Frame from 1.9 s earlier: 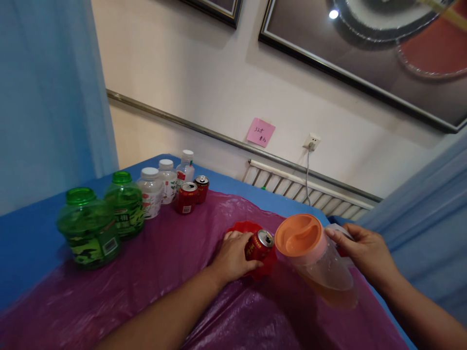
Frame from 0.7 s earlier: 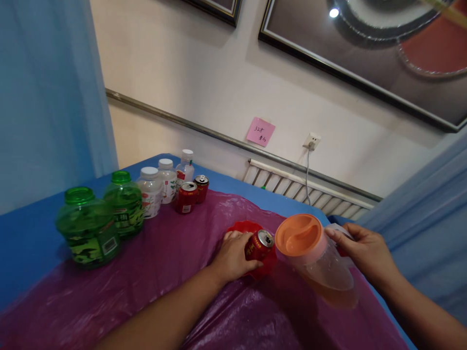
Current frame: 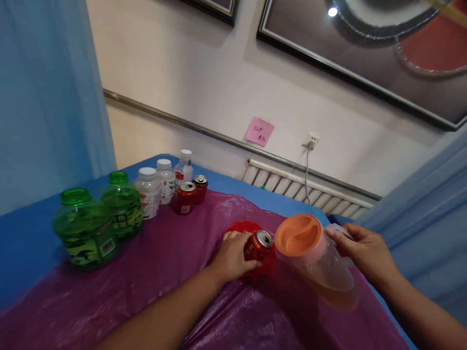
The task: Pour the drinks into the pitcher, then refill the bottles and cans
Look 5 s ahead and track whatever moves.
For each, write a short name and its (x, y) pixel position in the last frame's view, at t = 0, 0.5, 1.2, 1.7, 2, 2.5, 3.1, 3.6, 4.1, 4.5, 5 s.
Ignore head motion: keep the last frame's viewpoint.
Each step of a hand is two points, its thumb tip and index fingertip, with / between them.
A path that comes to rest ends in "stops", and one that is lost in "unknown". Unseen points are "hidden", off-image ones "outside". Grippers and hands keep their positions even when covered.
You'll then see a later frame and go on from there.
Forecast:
clear pitcher with orange lid: (315, 260) (315, 260) (316, 262) (315, 261) (316, 261) (315, 261) (315, 261) (315, 261) (312, 262) (310, 245) (307, 238)
red drink can: (258, 246) (258, 246) (259, 247) (259, 247) (259, 247) (259, 247) (259, 248) (259, 248) (259, 247) (258, 242) (253, 237)
left hand: (260, 267)/(254, 238) (260, 267)/(254, 238) (261, 269)/(255, 238) (260, 269)/(255, 238) (260, 269)/(255, 237) (261, 269)/(256, 237) (261, 269)/(255, 237) (260, 270)/(256, 237) (261, 269)/(256, 238) (259, 262)/(254, 232) (256, 250)/(250, 226)
right hand: (326, 230)/(337, 245) (326, 230)/(338, 246) (325, 232)/(341, 249) (325, 232)/(335, 247) (325, 232)/(336, 247) (325, 233)/(336, 248) (323, 232)/(337, 248) (323, 232)/(336, 248) (323, 235)/(335, 250) (342, 222)/(346, 240) (349, 234)/(343, 250)

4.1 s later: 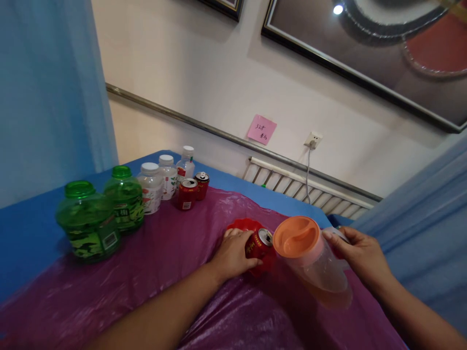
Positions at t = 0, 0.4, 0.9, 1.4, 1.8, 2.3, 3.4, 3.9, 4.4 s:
clear pitcher with orange lid: (312, 260) (311, 243) (310, 237) (309, 237) (311, 239) (310, 239) (322, 239) stops
red drink can: (259, 244) (259, 240) (256, 234) (256, 232) (259, 233) (259, 234) (313, 278) (369, 266) hidden
left hand: (261, 266)/(256, 236) (259, 259)/(255, 230) (256, 247)/(251, 224) (257, 245)/(250, 222) (260, 247)/(251, 223) (260, 247)/(254, 224) (263, 254)/(266, 228) (261, 239)/(261, 225) (259, 238)/(259, 226)
right hand: (324, 233)/(335, 248) (343, 221)/(346, 239) (349, 233)/(342, 249) (344, 246)/(333, 249) (346, 248)/(335, 249) (346, 245)/(336, 246) (297, 285)/(314, 262) (365, 259)/(378, 264) unknown

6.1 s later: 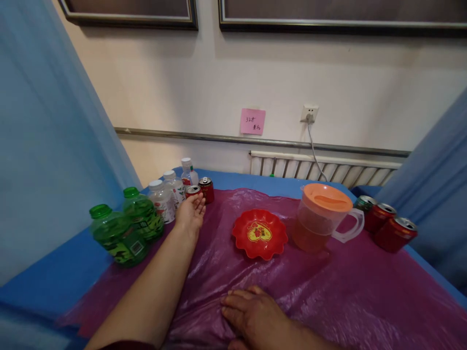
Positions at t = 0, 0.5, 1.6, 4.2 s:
red drink can: (193, 193) (192, 195) (193, 195) (258, 224)
left hand: (199, 196)/(198, 195) (209, 200)/(198, 197) (205, 196)/(190, 195) (262, 236)/(257, 218)
right hand: outside/(218, 319) outside/(217, 317) (235, 342)/(226, 328) (322, 195)/(335, 206)

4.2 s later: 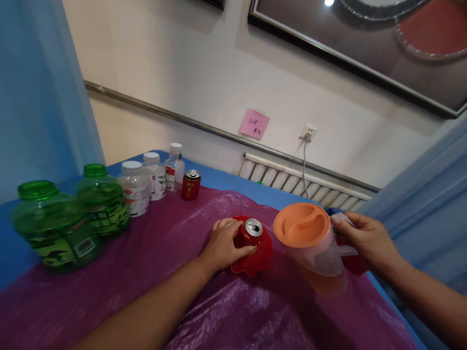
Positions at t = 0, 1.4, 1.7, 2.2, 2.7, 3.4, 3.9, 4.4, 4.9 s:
left hand: (252, 249)/(249, 228) (254, 259)/(249, 235) stops
right hand: (328, 218)/(335, 230) (316, 214)/(337, 230) stops

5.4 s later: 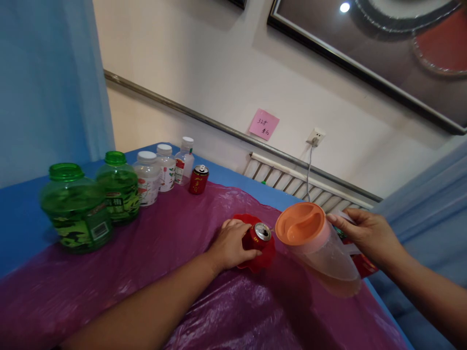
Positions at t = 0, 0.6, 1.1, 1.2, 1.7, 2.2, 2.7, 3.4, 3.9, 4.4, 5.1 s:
clear pitcher with orange lid: (317, 248) (318, 249) (318, 249) (318, 249) (318, 249) (318, 250) (318, 251) (317, 251) (317, 251) (314, 251) (305, 243)
right hand: (326, 214)/(344, 232) (326, 215)/(342, 232) (326, 215)/(343, 233) (326, 215)/(343, 232) (326, 215)/(342, 232) (326, 215)/(342, 233) (326, 215)/(340, 232) (326, 216)/(346, 233) (324, 217)/(343, 234) (323, 217)/(340, 234) (325, 216)/(334, 233)

